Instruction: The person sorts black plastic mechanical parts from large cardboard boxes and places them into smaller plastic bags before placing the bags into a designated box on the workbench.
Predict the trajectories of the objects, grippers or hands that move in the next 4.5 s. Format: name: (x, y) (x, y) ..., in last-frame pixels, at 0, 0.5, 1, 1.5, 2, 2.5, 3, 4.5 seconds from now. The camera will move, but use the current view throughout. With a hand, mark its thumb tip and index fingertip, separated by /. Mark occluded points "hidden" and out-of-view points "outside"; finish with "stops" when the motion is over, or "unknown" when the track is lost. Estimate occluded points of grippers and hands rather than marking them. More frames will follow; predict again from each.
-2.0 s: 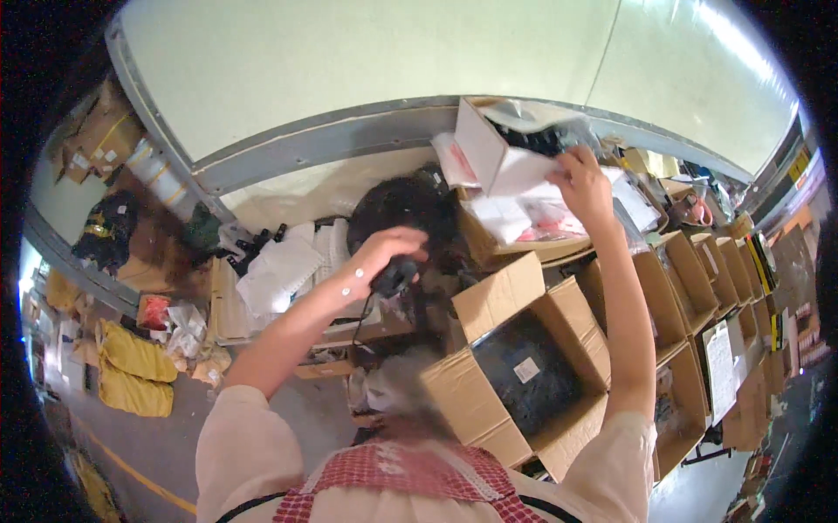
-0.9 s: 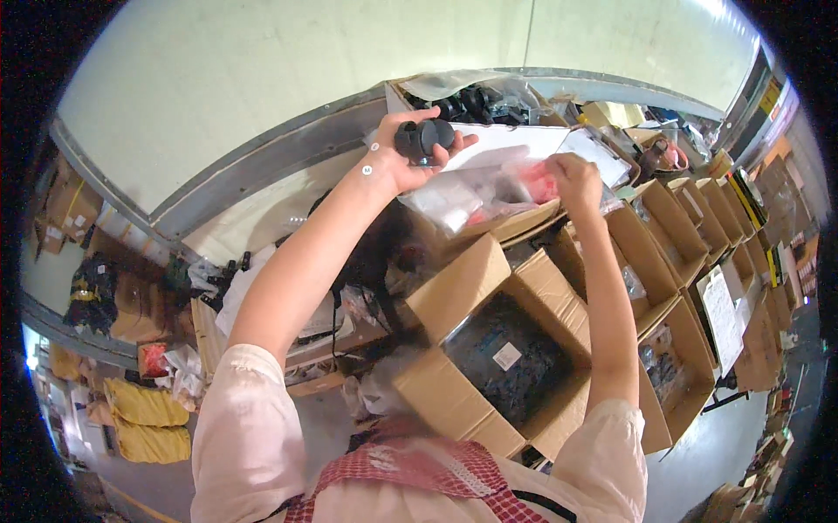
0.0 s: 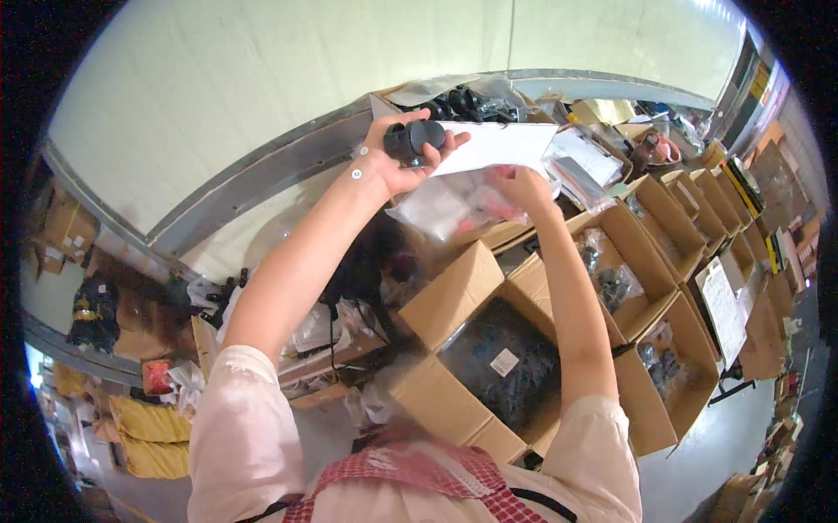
black plastic caster wheel: (414, 141) (356, 166) hidden hidden hidden hidden hidden hidden
white cardboard box of black parts: (478, 131) (480, 102) (494, 91) (502, 85) (492, 89) (490, 90) (484, 89) (510, 88)
left hand: (423, 111)/(452, 133) (389, 119)/(404, 152) (447, 134)/(446, 115) (448, 123)/(449, 80) (450, 128)/(450, 88) (451, 128)/(453, 90) (452, 129)/(453, 95) (450, 130)/(445, 88)
right hand: (495, 175)/(505, 179) (499, 137)/(493, 137) (502, 121)/(498, 129) (528, 191)/(530, 185) (525, 183)/(534, 184) (458, 211)/(456, 185) (502, 152)/(502, 148) (533, 182)/(542, 172)

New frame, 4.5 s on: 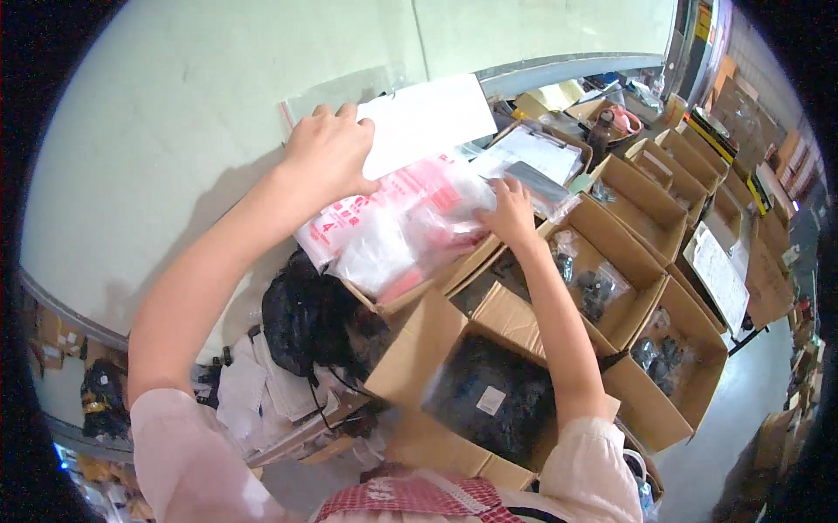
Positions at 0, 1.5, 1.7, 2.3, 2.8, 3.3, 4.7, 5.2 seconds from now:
white cardboard box of black parts: (412, 124) (422, 141) (422, 143) (410, 143) (405, 134) (408, 137) (414, 167) (383, 197)
left hand: (367, 186)/(351, 140) (366, 200)/(360, 157) (369, 195)/(364, 157) (359, 197)/(351, 159) (368, 185)/(359, 139) (377, 188)/(367, 153) (359, 201)/(361, 135) (354, 271)/(350, 251)
right hand: (479, 206)/(487, 192) (405, 274)/(431, 238) (440, 245)/(449, 226) (482, 208)/(487, 198) (389, 255)/(368, 238) (391, 251)/(384, 234) (339, 232)/(335, 191) (471, 193)/(462, 176)

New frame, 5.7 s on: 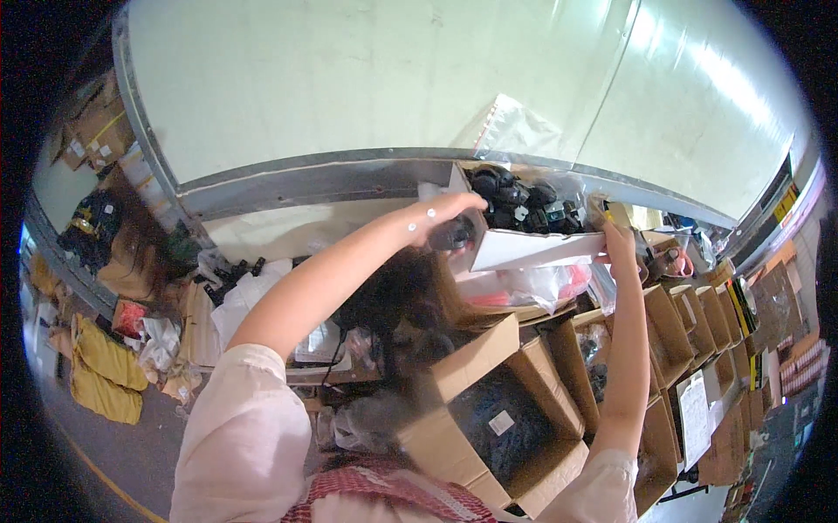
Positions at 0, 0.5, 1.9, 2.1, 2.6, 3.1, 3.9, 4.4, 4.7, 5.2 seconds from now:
black plastic caster wheel: (452, 234) hidden hidden hidden hidden (360, 306) hidden hidden hidden hidden
white cardboard box of black parts: (530, 220) (503, 226) (247, 295) stops
pack of zip bags with red number 4: hidden hidden hidden hidden hidden (571, 267) (531, 270) (518, 281) (509, 273) (509, 273)
loose clear zip bag: (517, 128) (517, 128) (517, 128) (359, 421) (397, 401) (379, 269) (431, 200) (442, 199) hidden hidden
left hand: (490, 205)/(477, 233) (428, 250)/(423, 262) (260, 324)/(271, 314) (398, 393)/(395, 398) (401, 363)/(408, 369) (369, 280)/(385, 262) (453, 240)/(452, 230) (471, 232)/(467, 227) (485, 253)/(476, 241) (434, 244)/(419, 224)
right hand: (603, 220)/(598, 234) (626, 230)/(624, 204) (480, 258)/(479, 219) (467, 247)/(474, 216) (477, 254)/(473, 235) (528, 224)/(544, 211) (565, 248)/(569, 232) (531, 234)/(542, 213) (514, 220)/(525, 205) (562, 196)/(563, 188)

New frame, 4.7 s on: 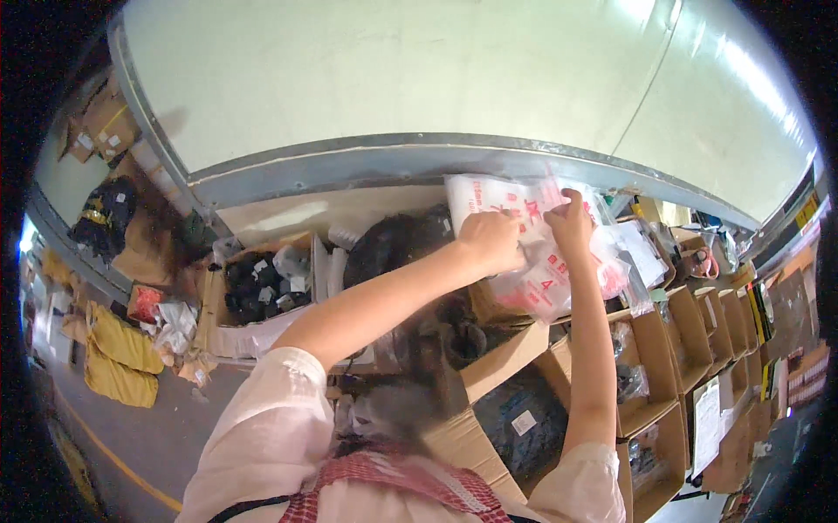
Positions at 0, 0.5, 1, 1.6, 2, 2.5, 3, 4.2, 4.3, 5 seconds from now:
black plastic caster wheel: hidden hidden (447, 203) (264, 224) (279, 264) (406, 220) (503, 195) (503, 417) (501, 433) (501, 434)
large pack of zip bags with red number 7: (511, 207) (509, 210) (503, 197) (356, 232) (392, 253) (637, 378) (648, 412) (657, 458) (649, 459) (552, 439)
small pack of zip bags: hidden hidden hidden (485, 203) (485, 203) (502, 210) (540, 219) (546, 461) (543, 479) (543, 479)
left hand: (518, 249)/(509, 235) (464, 237)/(447, 213) (470, 172)/(475, 181) (250, 144)/(263, 150) (279, 212)/(311, 212) (482, 184)/(472, 179) (514, 215)/(515, 212) (510, 441)/(518, 438) (507, 447)/(513, 443) (559, 440)/(539, 424)
right hand: (548, 212)/(559, 197) (598, 190)/(599, 181) (613, 208)/(605, 194) (411, 307)/(364, 330) (534, 275)/(518, 260) (685, 390)/(677, 371) (677, 426)/(668, 402) (697, 479)/(697, 461) (684, 481)/(682, 465) (558, 438)/(551, 438)

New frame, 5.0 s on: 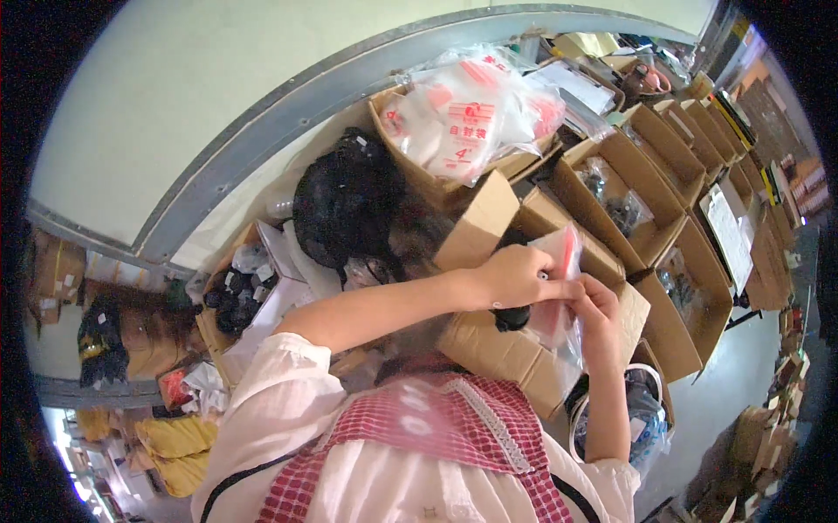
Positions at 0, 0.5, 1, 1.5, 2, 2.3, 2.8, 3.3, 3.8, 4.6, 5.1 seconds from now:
black plastic caster wheel: (512, 311) (503, 295) (561, 297) (555, 304) (546, 295) (543, 296) (549, 312) (521, 284) (522, 269) (575, 261) (537, 288)
large pack of zip bags with red number 7: (555, 288) (568, 284) (607, 282) (600, 289) (596, 289) (599, 282) (599, 285) (573, 276) (585, 268) (644, 308) (585, 309)
left hand: (574, 292)/(548, 285) (549, 267)/(549, 271) (602, 267)/(596, 274) (593, 272)/(588, 279) (579, 259)/(574, 266) (575, 260)/(571, 266) (579, 278)/(574, 282) (557, 249)/(556, 253) (560, 232)/(558, 239) (634, 218)/(624, 233) (584, 268)/(578, 261)
right hand: (572, 290)/(564, 293) (603, 277)/(599, 285) (669, 306)/(684, 289) (603, 305)/(600, 277) (641, 280)/(640, 235) (602, 305)/(596, 270) (568, 331)/(574, 323) (585, 302)/(583, 298) (571, 290)/(575, 276) (627, 336)/(610, 317) (577, 327)/(581, 311)

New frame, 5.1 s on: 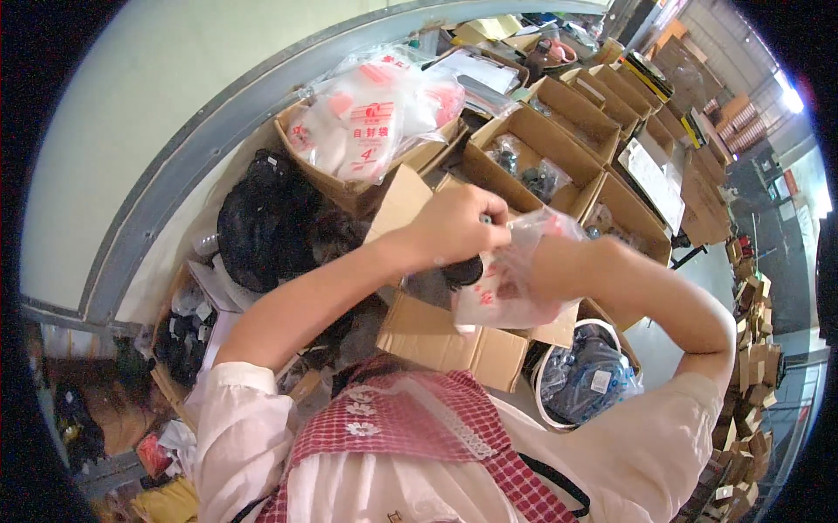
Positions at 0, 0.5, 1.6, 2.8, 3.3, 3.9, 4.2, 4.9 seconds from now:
black plastic caster wheel: (462, 268) (500, 269) (438, 255) (422, 285) (423, 293) (436, 265) (429, 265) (418, 261)
large pack of zip bags with red number 7: (513, 277) (508, 291) (479, 269) (456, 288) (441, 312) stops
clear zip bag: hidden hidden hidden (480, 253) (480, 274) (477, 271) (469, 272) (459, 270)
left hand: (505, 239)/(498, 234) (539, 228)/(533, 234) (486, 212)/(484, 214) (444, 237)/(454, 233) (453, 240)/(457, 235) (461, 233)/(458, 223) (457, 231)/(449, 222) (447, 225)/(438, 218)
right hand: (511, 297)/(512, 281) (555, 288)/(559, 283) (557, 273)/(532, 254) (493, 283)/(480, 262) (501, 256)/(499, 245) (486, 242)/(488, 215) (476, 238)/(477, 223) (466, 232)/(460, 213)

